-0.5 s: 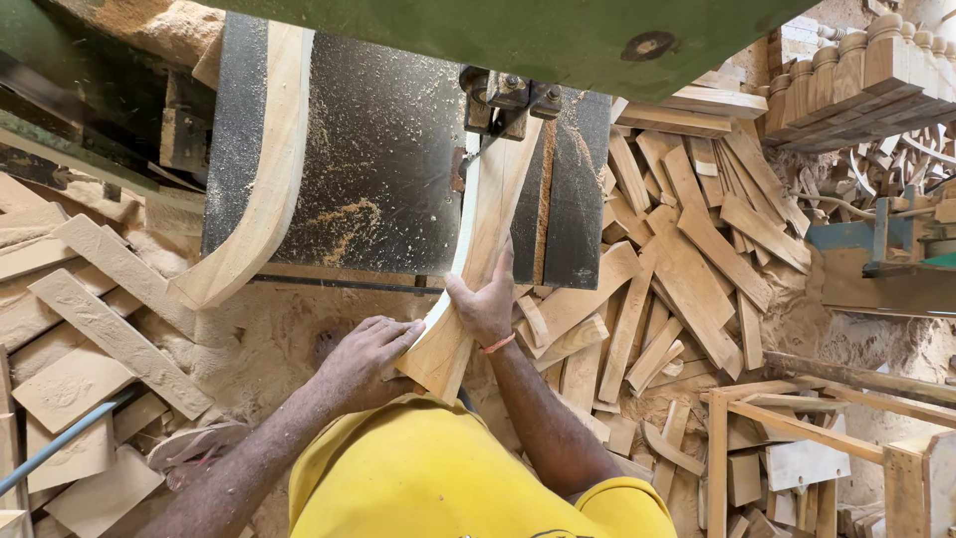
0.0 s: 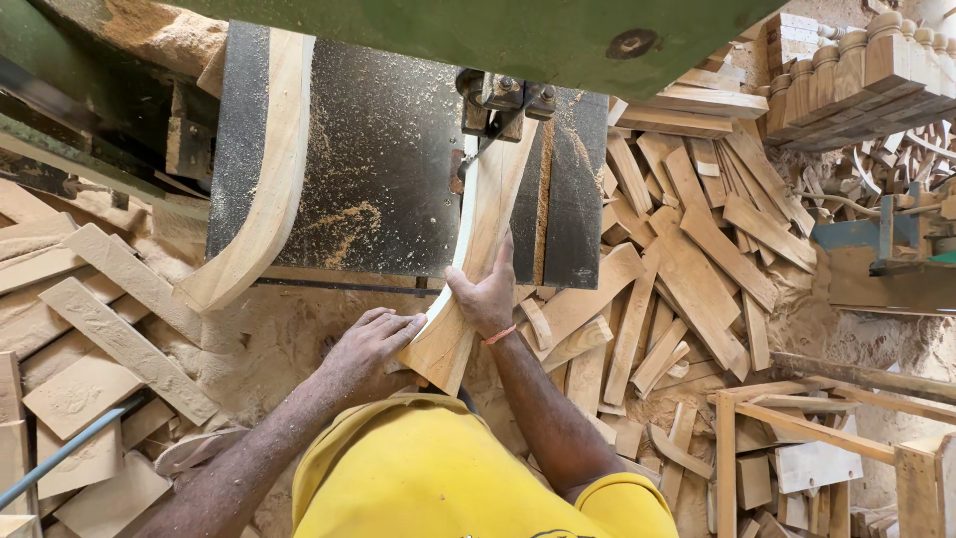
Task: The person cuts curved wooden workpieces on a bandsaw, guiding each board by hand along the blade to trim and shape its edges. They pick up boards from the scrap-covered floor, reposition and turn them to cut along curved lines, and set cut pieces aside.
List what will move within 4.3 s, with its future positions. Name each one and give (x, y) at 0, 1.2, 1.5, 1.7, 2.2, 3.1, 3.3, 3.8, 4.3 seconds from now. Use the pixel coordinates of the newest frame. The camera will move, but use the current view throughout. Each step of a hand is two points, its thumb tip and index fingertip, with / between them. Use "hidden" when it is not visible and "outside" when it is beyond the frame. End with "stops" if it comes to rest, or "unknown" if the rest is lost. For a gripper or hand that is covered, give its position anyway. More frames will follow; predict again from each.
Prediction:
curved wooden board with flared end: (481, 235) (478, 224) (477, 225) (479, 226) (479, 227) (477, 221) stops
left hand: (418, 385)/(422, 314) (418, 366)/(421, 303) (417, 364)/(422, 303) (416, 366)/(422, 303) (419, 367)/(424, 300) (426, 357)/(425, 300) (426, 359)/(425, 298) (423, 348)/(428, 294) (429, 347)/(430, 290)
right hand: (449, 267)/(495, 223) (449, 254)/(491, 209) (445, 254)/(491, 210) (448, 257)/(498, 205) (449, 255)/(501, 202) (451, 248)/(498, 201) (451, 246)/(495, 203) (452, 244)/(503, 191) (455, 237)/(507, 186)

